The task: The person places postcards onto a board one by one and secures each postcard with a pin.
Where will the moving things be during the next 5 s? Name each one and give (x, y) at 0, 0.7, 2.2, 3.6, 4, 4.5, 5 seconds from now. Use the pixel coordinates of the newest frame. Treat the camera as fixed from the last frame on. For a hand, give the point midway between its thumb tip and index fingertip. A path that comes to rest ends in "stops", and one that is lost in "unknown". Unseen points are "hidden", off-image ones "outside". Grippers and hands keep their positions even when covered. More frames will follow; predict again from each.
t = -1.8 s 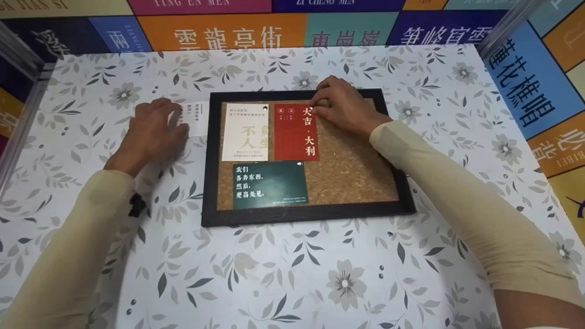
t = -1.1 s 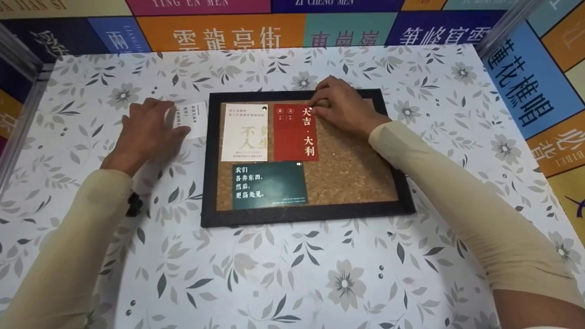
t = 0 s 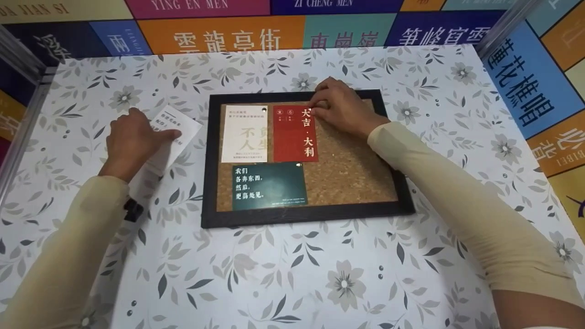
white postcard with black text: (169, 137) (167, 145) (192, 133) (233, 141) (243, 146) (262, 154) (282, 159)
left hand: (170, 129) (152, 130) (182, 124) (223, 131) (232, 134) (252, 142) (273, 148)

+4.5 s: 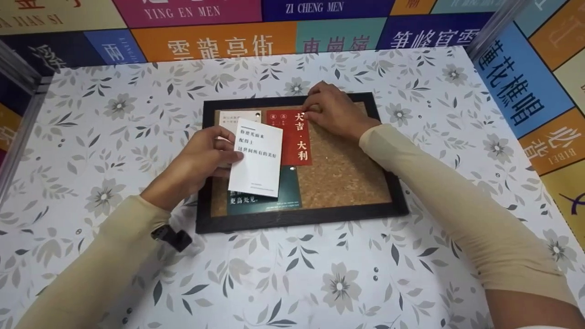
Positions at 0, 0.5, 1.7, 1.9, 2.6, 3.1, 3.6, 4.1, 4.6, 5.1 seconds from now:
white postcard with black text: (256, 158) (275, 163) (310, 163) (314, 164) (328, 169) (335, 167) stops
left hand: (246, 147) (266, 153) (301, 152) (305, 153) (317, 157) (324, 157) (323, 160) (322, 168) (321, 168) (321, 158)

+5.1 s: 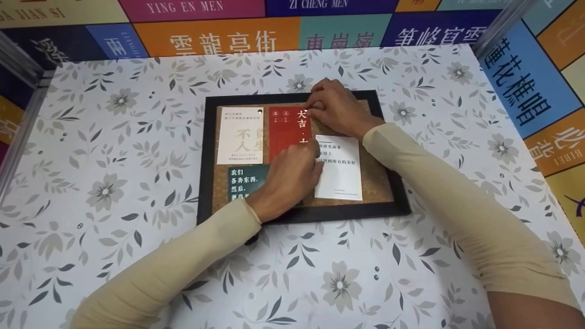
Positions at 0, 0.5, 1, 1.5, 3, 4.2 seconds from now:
left hand: (323, 155) (327, 166) (326, 172) (326, 177) (328, 177) unknown
right hand: (312, 107) (312, 107) (311, 107) (312, 108) (322, 117) (332, 157)

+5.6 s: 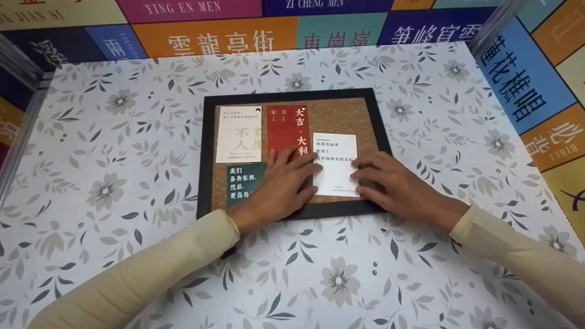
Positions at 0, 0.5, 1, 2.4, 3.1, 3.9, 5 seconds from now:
small metal pin: (383, 230) hidden hidden (379, 230) (379, 232) (377, 214) (376, 197)
right hand: (360, 180) (366, 194) (371, 208) (387, 226) (386, 230) (385, 214) (383, 196)

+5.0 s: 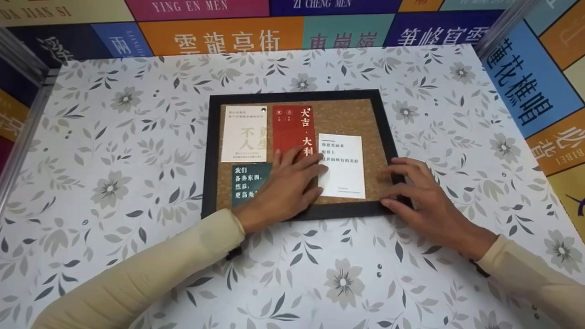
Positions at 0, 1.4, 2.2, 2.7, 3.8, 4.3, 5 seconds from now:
small metal pin: (381, 199) (374, 172) (372, 158) (369, 150) (364, 142) (362, 139) (359, 138)
right hand: (389, 198) (379, 171) (378, 155) (376, 149) (372, 139) (369, 136) (367, 134)

